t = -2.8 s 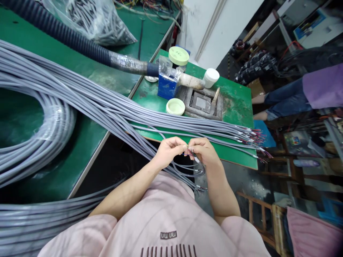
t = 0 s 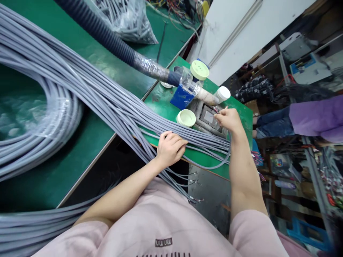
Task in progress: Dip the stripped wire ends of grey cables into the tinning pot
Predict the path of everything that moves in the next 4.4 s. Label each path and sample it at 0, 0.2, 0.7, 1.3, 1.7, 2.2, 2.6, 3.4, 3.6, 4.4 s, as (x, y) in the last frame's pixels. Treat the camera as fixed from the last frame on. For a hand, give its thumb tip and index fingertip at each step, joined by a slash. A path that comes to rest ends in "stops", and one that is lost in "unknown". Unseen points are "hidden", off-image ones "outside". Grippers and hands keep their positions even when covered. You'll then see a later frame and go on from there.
grey cable with stripped wire ends: (226, 160) (226, 159) (226, 159) (232, 161) (246, 181) (233, 209) (208, 182) (198, 179) (198, 179) (208, 207)
left hand: (184, 145)/(188, 143) (184, 145)/(189, 144) (184, 145)/(189, 144) (184, 145)/(188, 144) (185, 144)/(188, 144) (215, 185)/(216, 182) (206, 168)/(203, 169) (204, 160)/(196, 174) (207, 161)/(197, 174) (206, 164)/(203, 160)
right hand: (215, 116)/(218, 121) (217, 118)/(219, 122) (215, 119)/(217, 123) (223, 125)/(227, 133) (252, 153)/(250, 157) (243, 190)/(243, 178) (214, 172)/(205, 161) (196, 181)/(191, 183) (196, 182)/(191, 183) (214, 197)/(209, 202)

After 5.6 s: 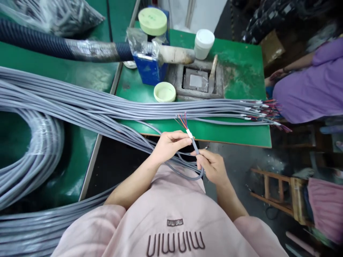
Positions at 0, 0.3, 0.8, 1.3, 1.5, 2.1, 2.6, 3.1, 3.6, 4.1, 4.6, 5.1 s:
grey cable with stripped wire ends: (197, 153) (194, 152) (190, 149) (187, 149) (187, 148) (193, 147) (192, 146) (188, 127) (200, 127) (202, 124) (215, 118) (215, 117)
left hand: (193, 141)/(194, 139) (188, 135)/(186, 135) (173, 126)/(173, 125) (172, 124)/(173, 125) (172, 124)/(173, 128) (175, 123)/(173, 126) (178, 123)/(178, 127) (174, 122)/(176, 125) (169, 119)/(172, 119) (170, 124)/(173, 123) stops
right hand: (199, 155)/(191, 155) (196, 155)/(188, 156) (193, 155)/(186, 156) (191, 155)/(185, 157) (191, 155)/(185, 157) (193, 154)/(187, 156) (191, 149)/(186, 140) (178, 120)/(178, 123) (166, 87)/(172, 95) (167, 90)/(171, 94) (194, 77)/(201, 82) (203, 76)/(204, 80)

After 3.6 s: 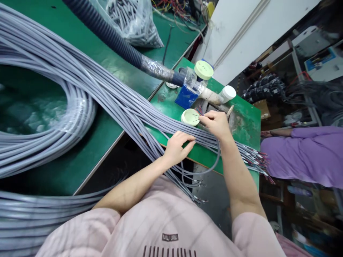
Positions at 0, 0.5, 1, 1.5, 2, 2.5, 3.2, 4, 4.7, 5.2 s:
grey cable with stripped wire ends: (218, 158) (216, 155) (227, 154) (222, 151) (221, 150) (222, 149) (222, 149) (218, 175) (211, 180) (212, 180)
left hand: (196, 143)/(197, 143) (193, 146)/(195, 146) (194, 146)/(195, 146) (194, 146)/(195, 146) (194, 146)/(195, 146) (193, 146)/(195, 146) (193, 146)/(195, 146) (197, 150)/(197, 150) (207, 157)/(204, 152) (207, 154)/(202, 153)
right hand: (200, 117)/(202, 124) (195, 117)/(198, 122) (220, 117)/(224, 123) (222, 117)/(221, 119) (221, 117)/(220, 118) (221, 117)/(220, 118) (222, 116)/(221, 118) (214, 145)/(216, 157) (204, 153)/(208, 164) (207, 160)/(205, 147)

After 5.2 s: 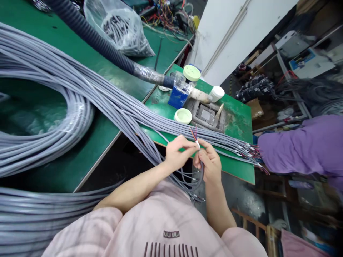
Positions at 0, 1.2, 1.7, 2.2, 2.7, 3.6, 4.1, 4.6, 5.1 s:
grey cable with stripped wire ends: (203, 168) (197, 176) (196, 173) (197, 178) (192, 176) (195, 178) (192, 177) (185, 176) (187, 174)
left hand: (197, 145)/(193, 145) (206, 164)/(206, 164) (204, 161)/(203, 163) (204, 163)/(202, 167) (195, 157)/(197, 161) (196, 159)/(197, 160) (196, 149)/(195, 152) (188, 147)/(188, 148) (191, 145)/(189, 147)
right hand: (198, 151)/(196, 140) (221, 135)/(219, 144) (208, 138)/(205, 143) (203, 148)/(200, 147) (205, 149)/(205, 148) (206, 154)/(204, 154) (202, 167)/(194, 159) (191, 162)/(185, 153) (189, 159)/(185, 150)

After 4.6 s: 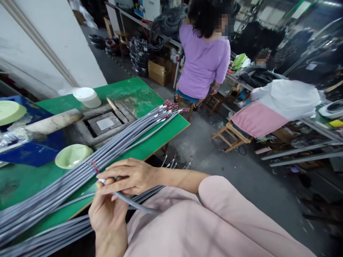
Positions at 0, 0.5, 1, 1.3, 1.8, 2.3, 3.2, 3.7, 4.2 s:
grey cable with stripped wire ends: (129, 201) (129, 197) (131, 195) (131, 194) (132, 193) (132, 193) (133, 191) (134, 190) (142, 144)
left hand: (101, 182)/(101, 183) (101, 178)/(101, 181) (101, 179)/(102, 179) (102, 178)/(105, 177) (103, 176)/(106, 177) (102, 177)/(105, 175) (103, 176)/(105, 174) (104, 175)/(104, 176) unknown
right hand: (115, 191)/(103, 190) (115, 188)/(104, 185) (117, 188)/(106, 185) (117, 186)/(107, 184) (117, 185)/(107, 183) (117, 185)/(108, 182) (117, 185)/(108, 182) (116, 183)/(107, 181) (106, 139)/(99, 140)

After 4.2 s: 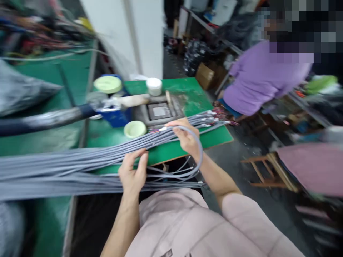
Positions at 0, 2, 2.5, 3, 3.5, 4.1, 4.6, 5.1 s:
grey cable with stripped wire ends: (199, 145) (177, 129) (175, 124) (178, 124) (179, 123) (177, 125) (188, 141) (174, 184)
right hand: (173, 129)/(165, 127) (169, 93)/(167, 93) (174, 93)/(172, 93) (172, 91)/(170, 95) (163, 92)/(161, 96) (159, 95)/(157, 98) (165, 106)/(162, 104) (161, 170)/(150, 170)

